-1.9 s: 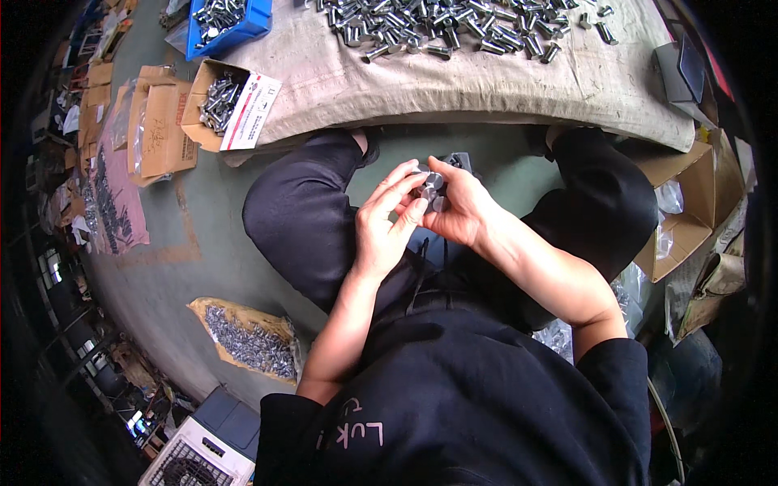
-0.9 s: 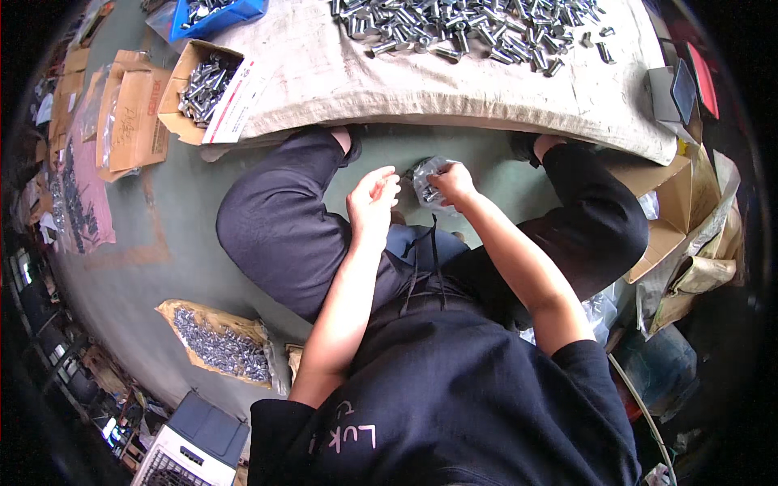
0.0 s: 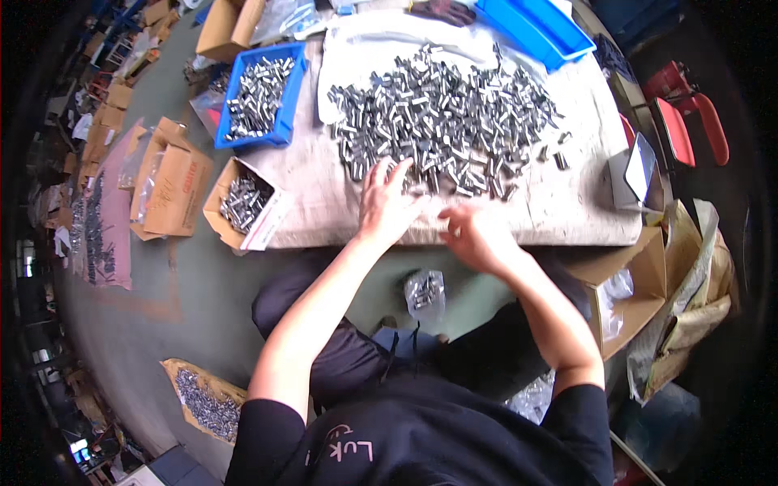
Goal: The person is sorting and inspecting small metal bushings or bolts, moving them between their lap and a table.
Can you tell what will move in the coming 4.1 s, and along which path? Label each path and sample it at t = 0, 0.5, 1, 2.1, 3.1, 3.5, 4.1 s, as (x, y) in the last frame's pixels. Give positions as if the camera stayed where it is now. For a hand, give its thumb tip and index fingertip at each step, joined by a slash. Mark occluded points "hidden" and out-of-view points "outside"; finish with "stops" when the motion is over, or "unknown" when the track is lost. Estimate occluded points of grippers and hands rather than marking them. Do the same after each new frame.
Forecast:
handful of shiny metal bolts: hidden hidden hidden (416, 137) (410, 115) (413, 116) (400, 132)
left hand: (422, 199)/(407, 161) (425, 160)/(419, 112) (430, 158)/(424, 126) (423, 153)/(419, 146) (394, 100)/(406, 102) (394, 94)/(415, 95) (384, 110)/(397, 113)
right hand: (444, 232)/(446, 216) (441, 270)/(442, 247) (441, 272)/(437, 245) (442, 271)/(434, 246) (438, 271)/(430, 243) (434, 268)/(426, 242) (429, 262)/(431, 244)

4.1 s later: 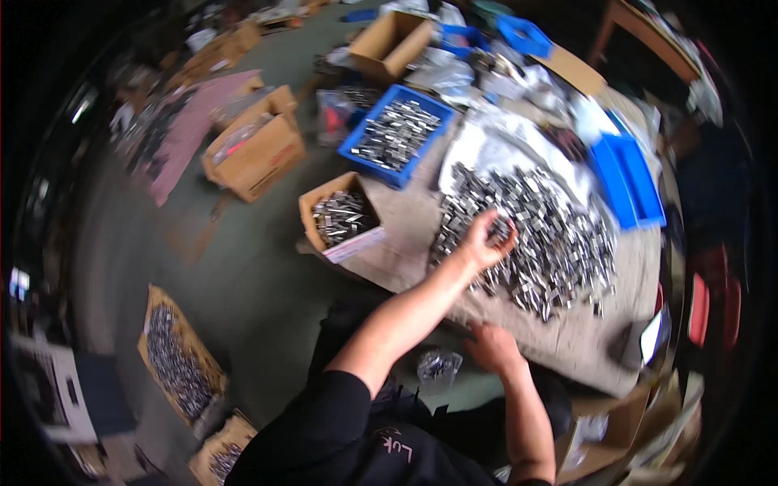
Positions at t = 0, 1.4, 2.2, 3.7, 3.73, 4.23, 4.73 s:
handful of shiny metal bolts: (498, 232) (419, 366) (414, 377) (413, 366) (413, 366) (411, 368) (406, 364)
left hand: (496, 209)/(503, 216) (426, 364)/(431, 348) (415, 337)/(426, 360) (421, 372)/(434, 348) (421, 372)/(433, 346) (415, 375)/(436, 340) (405, 355)/(417, 340)
right hand: (467, 344)/(475, 330) (435, 374)/(441, 357) (426, 370)/(422, 360) (466, 353)/(465, 348) (459, 356)/(461, 351) (430, 364)/(425, 359) (443, 349)/(430, 361)

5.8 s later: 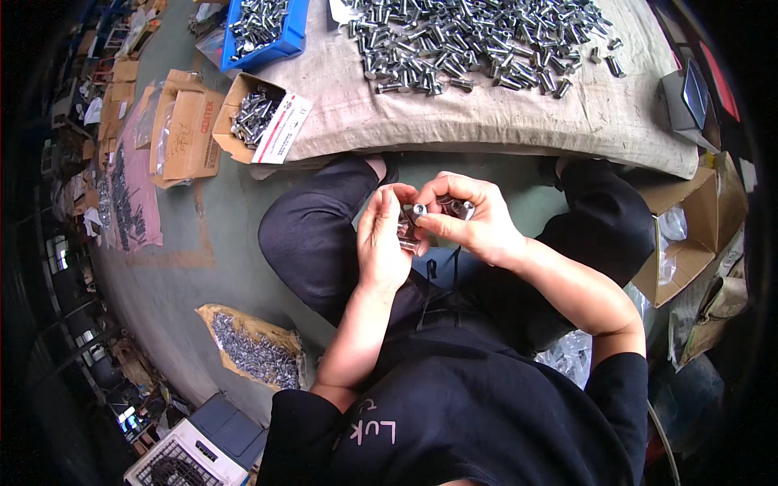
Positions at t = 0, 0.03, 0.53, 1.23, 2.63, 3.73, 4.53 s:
handful of shiny metal bolts: (407, 228) (407, 229) (392, 225) (401, 229) (400, 170) (398, 203) (398, 212)
left hand: (393, 191)/(410, 192) (392, 191)/(410, 192) (407, 204)/(387, 173) (423, 227)/(411, 199) (377, 145)/(404, 167) (404, 202)/(379, 151) (406, 214)/(408, 153)
right hand: (423, 225)/(422, 213) (424, 224)/(423, 213) (424, 226)/(420, 211) (418, 233)/(416, 223) (421, 177)/(419, 151) (412, 211)/(407, 196) (418, 220)/(412, 206)

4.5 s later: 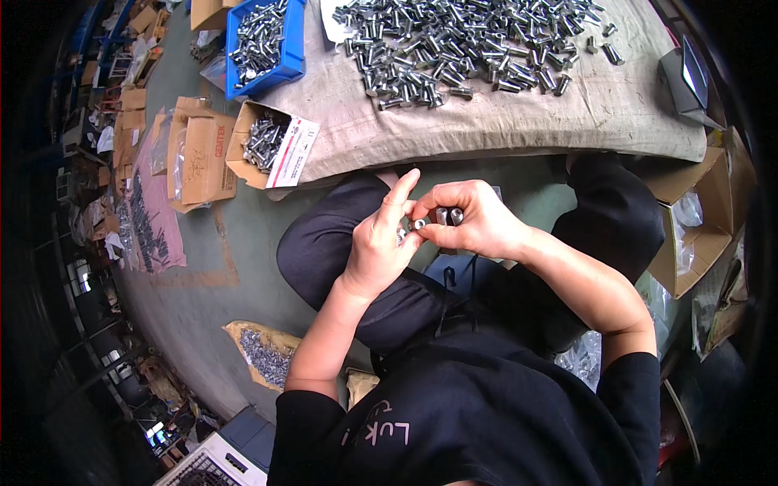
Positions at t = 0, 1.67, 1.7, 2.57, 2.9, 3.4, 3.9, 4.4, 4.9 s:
handful of shiny metal bolts: (408, 228) (430, 232) (431, 224) (404, 218) (402, 240) (391, 233) (404, 240) (393, 235) (388, 231)
left hand: (417, 229)/(412, 171) (417, 189)/(445, 179) (417, 186)/(444, 178) (367, 194)/(401, 184) (387, 216)/(409, 209) (412, 228)/(406, 203) (430, 238)/(426, 202) (406, 225)/(413, 214) (411, 229)/(402, 206)
right hand: (428, 235)/(421, 221) (425, 211)/(426, 201) (433, 193)/(432, 187) (432, 233)/(429, 216) (438, 205)/(430, 195) (434, 212)/(426, 197) (423, 224)/(425, 219) (435, 209)/(427, 193) (431, 213)/(422, 200)

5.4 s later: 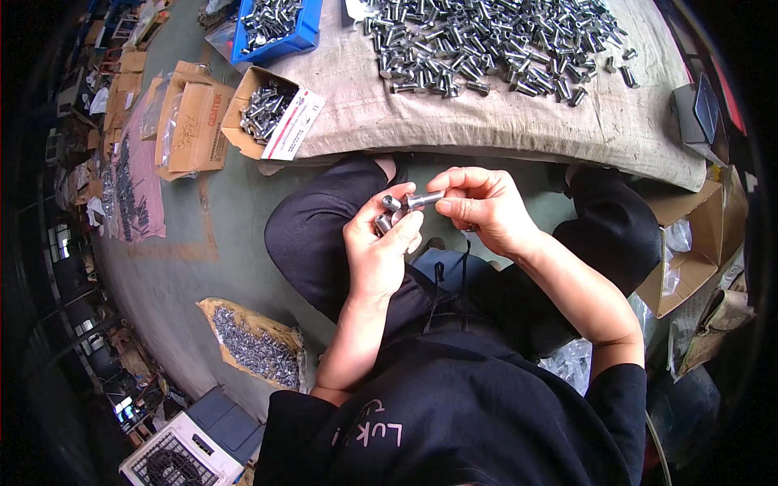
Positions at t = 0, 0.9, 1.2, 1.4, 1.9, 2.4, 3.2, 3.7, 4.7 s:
handful of shiny metal bolts: (389, 216) (418, 238) (381, 229) (387, 225) (390, 225) (406, 236) (420, 225) (422, 225) (403, 219)
left hand: (417, 216)/(410, 189) (427, 221)/(423, 197) (409, 216)/(408, 197) (417, 215)/(413, 197) (416, 214)/(415, 184) (387, 191)/(422, 180) (453, 216)/(438, 183) (453, 218)/(444, 202) (420, 209)/(418, 185)
right hand: (441, 204)/(432, 190) (428, 216)/(431, 216) (442, 201)/(436, 192) (440, 203)/(433, 191) (457, 177)/(456, 187) (424, 230)/(415, 217) (447, 181)/(446, 196) (446, 179)/(451, 199) (448, 188)/(439, 184)

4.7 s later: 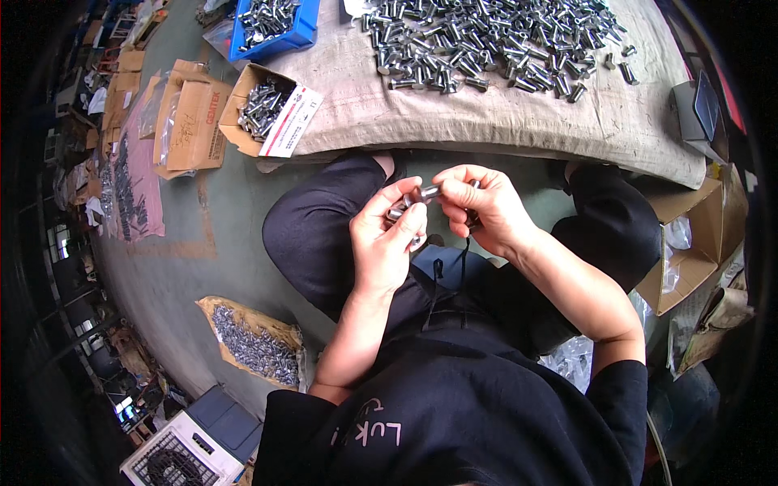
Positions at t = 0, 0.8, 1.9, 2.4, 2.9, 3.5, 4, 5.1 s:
handful of shiny metal bolts: (401, 215) (418, 221) (404, 218) (395, 218) (395, 217) (369, 209) (425, 241) (459, 241)
single shiny metal bolt: hidden hidden (429, 200) (431, 194) (421, 179) (434, 173) (434, 173) hidden
left hand: (418, 205)/(416, 181) (420, 225)/(432, 179) (421, 206)/(413, 188) (422, 210)/(416, 185) (420, 209)/(418, 197) (366, 194)/(378, 180) (426, 226)/(436, 232) (457, 242)/(459, 250)
right hand: (446, 183)/(437, 179) (433, 188)/(430, 202) (447, 170)/(444, 191) (449, 167)/(439, 191) (439, 178)/(443, 199) (480, 153)/(473, 157) (442, 183)/(451, 180) (427, 161)/(435, 164)

